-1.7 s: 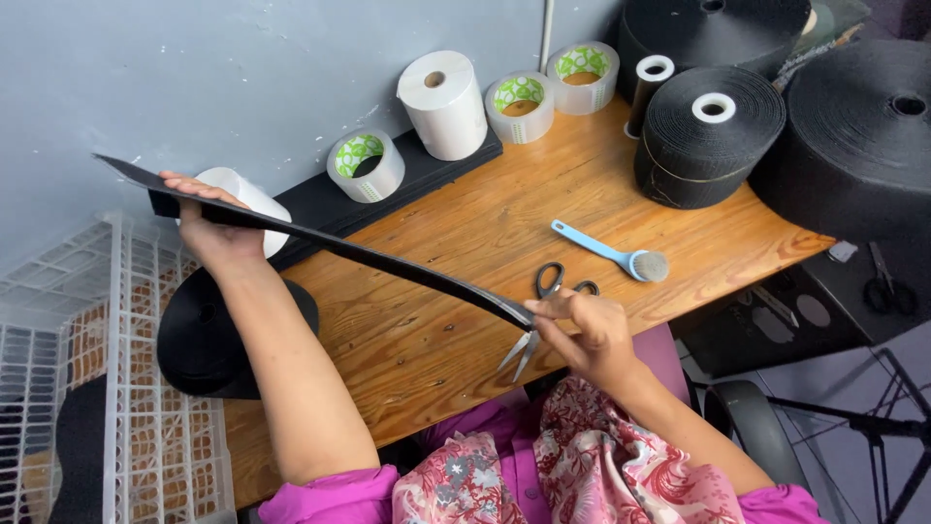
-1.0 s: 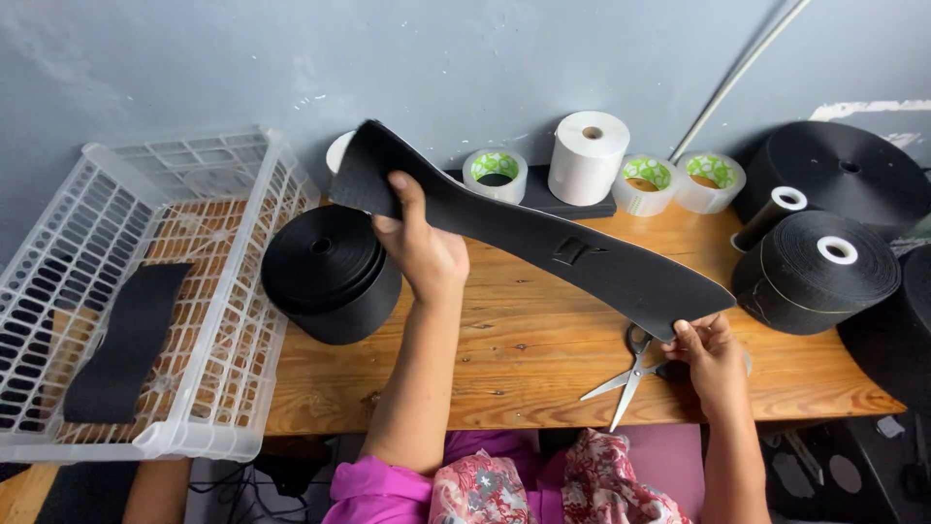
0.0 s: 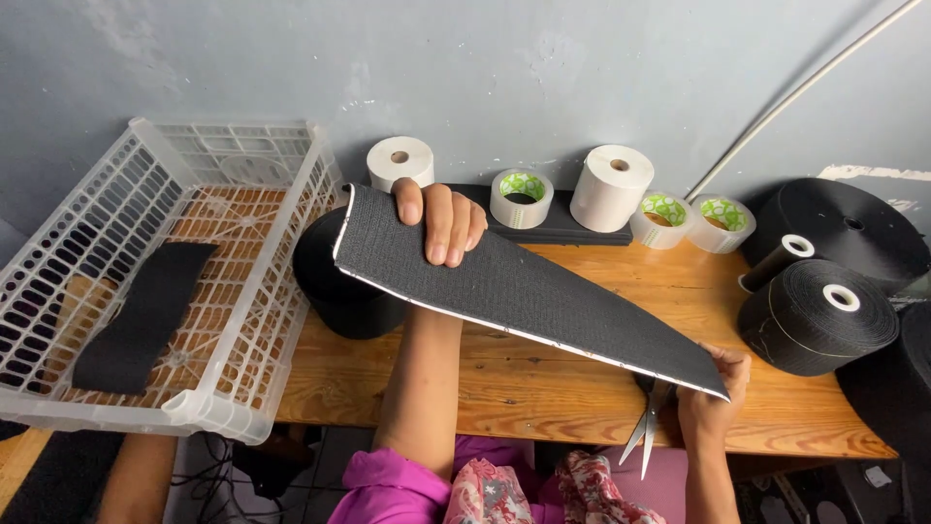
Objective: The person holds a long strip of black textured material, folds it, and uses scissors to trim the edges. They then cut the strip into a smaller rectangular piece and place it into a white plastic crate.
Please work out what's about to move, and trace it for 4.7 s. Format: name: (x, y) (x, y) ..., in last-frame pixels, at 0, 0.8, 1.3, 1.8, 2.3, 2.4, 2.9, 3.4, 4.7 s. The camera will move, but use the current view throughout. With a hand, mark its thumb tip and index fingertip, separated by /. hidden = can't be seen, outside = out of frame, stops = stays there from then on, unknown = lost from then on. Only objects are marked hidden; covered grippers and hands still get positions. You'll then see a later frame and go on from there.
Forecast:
long black strip with embossed logo: (535, 295) (532, 246) (536, 249) (523, 243) (516, 239) (515, 238) (514, 238) (510, 235) (514, 244)
left hand: (399, 217)/(411, 225) (417, 127)/(411, 128) (430, 136)/(424, 137) (427, 116)/(425, 116) (428, 117)/(423, 119) (431, 116)/(424, 120) (430, 120)/(425, 125) (429, 123)/(416, 129) (441, 112)/(436, 118)
right hand: (691, 357)/(710, 354) (645, 398)/(652, 401) (648, 400)/(647, 421) (602, 413)/(590, 439) (604, 408)/(597, 426) (603, 408)/(598, 428) (599, 404)/(597, 422) (599, 402)/(600, 421) (589, 410)/(585, 382)

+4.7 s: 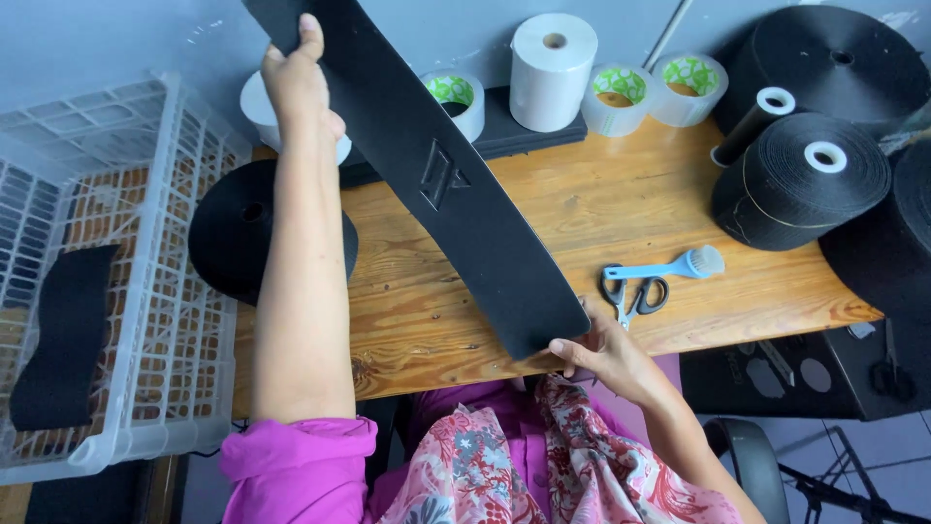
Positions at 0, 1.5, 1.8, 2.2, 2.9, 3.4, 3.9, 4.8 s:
long black strip with embossed logo: (438, 176) (470, 281) (463, 278) stops
black-handled scissors: (626, 317) (626, 317) (626, 317) (626, 317) (626, 317) (614, 317) (565, 282) (551, 274)
light blue brush: (669, 268) (669, 268) (669, 268) (669, 268) (669, 268) (646, 254) (605, 235) (605, 235)
left hand: (304, 19)/(307, 28) (496, 137)/(487, 170) (489, 139)/(478, 170) (487, 150)/(474, 182) (478, 159)/(466, 191) (477, 162)/(463, 190) (476, 156)/(468, 185) (478, 152)/(469, 185)
right hand: (551, 343)/(546, 312) (546, 134)/(540, 132) (534, 132)/(528, 144) (533, 136)/(525, 141) (557, 137)/(559, 121) (632, 307)/(628, 300) (591, 262)/(597, 237) (573, 283)/(564, 270)

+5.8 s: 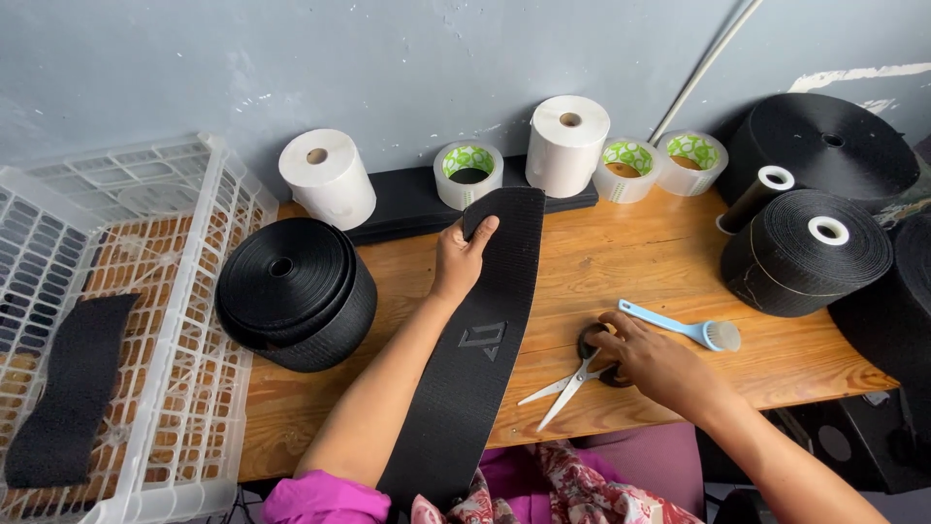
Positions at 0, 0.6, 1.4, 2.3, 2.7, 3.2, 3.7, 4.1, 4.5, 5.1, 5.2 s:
black-handled scissors: (582, 374) (620, 255) (570, 233) (567, 232) (567, 231) (566, 230) (566, 229) (568, 232) (578, 237) (619, 228) (621, 228)
left hand: (496, 217)/(482, 247) (491, 219)/(481, 247) (499, 224)/(495, 241) (500, 225)/(494, 241) (500, 226)/(496, 242) (499, 229)/(495, 243) (501, 226)/(495, 244) (504, 225)/(495, 245) (503, 229)/(500, 242) stops
right hand: (626, 372)/(597, 346) (629, 283)/(612, 283) (564, 291)/(584, 267) (558, 285)/(580, 265) (555, 284)/(581, 267) (560, 286)/(589, 267) (558, 287)/(589, 270) (561, 293)/(590, 275) (576, 293)/(604, 274) (608, 276)/(636, 272) (616, 274)/(645, 273)

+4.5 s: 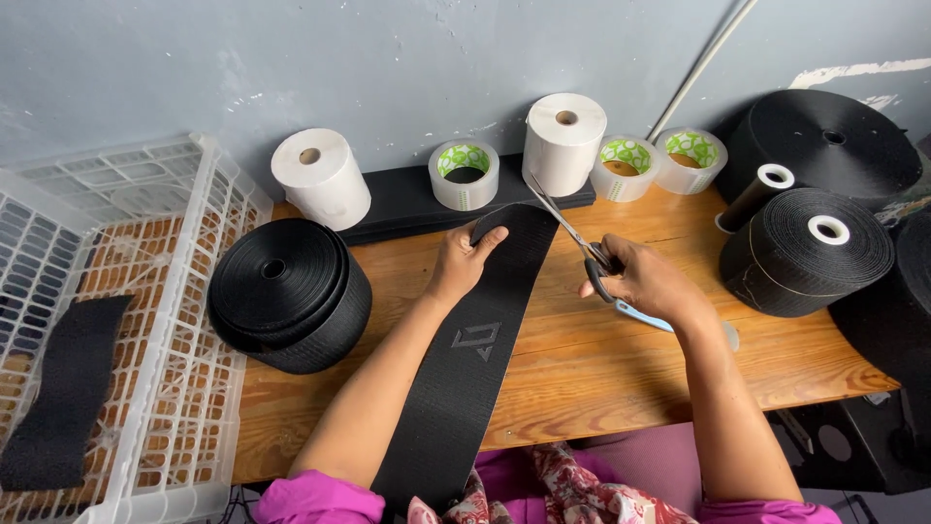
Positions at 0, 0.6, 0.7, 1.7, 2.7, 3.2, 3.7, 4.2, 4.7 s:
long black strip with embossed logo: (473, 341) (474, 340) (474, 340) (477, 341) (482, 346) (486, 343) (491, 329) (469, 329) (465, 339)
black-handled scissors: (579, 239) (621, 230) (624, 230) (587, 276) (564, 204) (568, 191) (610, 180) (621, 212) (627, 223)
left hand: (503, 230)/(499, 242) (502, 231)/(503, 237) (503, 231)/(503, 237) (511, 219)/(503, 238) (552, 230)/(541, 244) (547, 265)/(531, 208) (447, 356)/(447, 289) (597, 238)/(588, 223) (598, 248)/(591, 241)
right hand: (577, 295)/(605, 275) (610, 278)/(638, 273) (617, 276)/(647, 274) (607, 305)/(619, 266) (583, 239)/(589, 198) (584, 225)/(596, 196) (617, 220)/(634, 198) (610, 246)/(631, 233) (609, 255)/(632, 241)

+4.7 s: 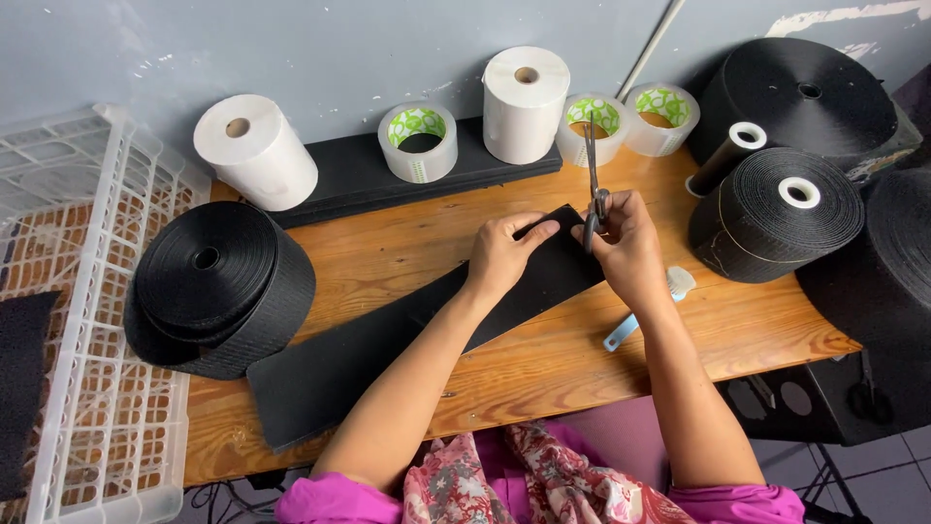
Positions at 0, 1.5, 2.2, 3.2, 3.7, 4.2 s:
black-handled scissors: (594, 192) (623, 234) (616, 238) (619, 243) (622, 244) (628, 244)
left hand: (561, 221)/(556, 212) (569, 240)/(569, 231) (572, 245)/(567, 243) stops
right hand: (575, 227)/(598, 212) (632, 283)/(660, 250) (631, 285)/(660, 253) (628, 290)/(662, 253) (639, 283)/(668, 251) (641, 289)/(679, 252)

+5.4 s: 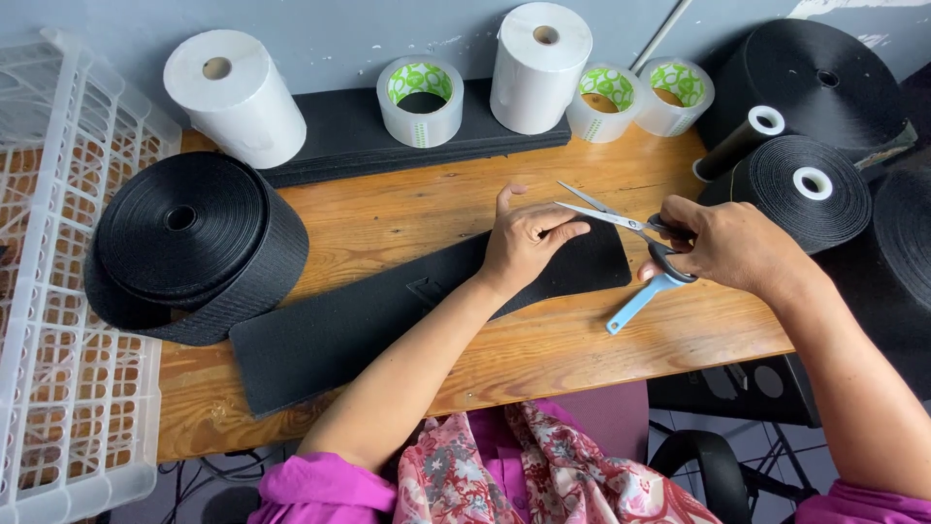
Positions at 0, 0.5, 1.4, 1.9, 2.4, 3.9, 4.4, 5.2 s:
long black strip with embossed logo: (425, 294) (425, 294) (424, 293) (424, 291) (423, 291) (490, 197) (450, 162) (326, 141)
black-handled scissors: (634, 226) (633, 229) (638, 211) (626, 236) (613, 264) stops
left hand: (586, 229)/(584, 218) (588, 230)/(583, 225) (569, 208)/(564, 203) (566, 191)/(564, 185) (554, 181)/(555, 176) (480, 165)/(473, 126) (425, 129)/(409, 91) (275, 118)/(240, 93)
right hand: (641, 276)/(681, 241) (651, 275)/(691, 241) (645, 239)/(686, 214) (615, 248)/(610, 210) (614, 247)/(614, 227) (740, 27)/outside (488, 193)/(492, 184) (480, 231)/(484, 214)

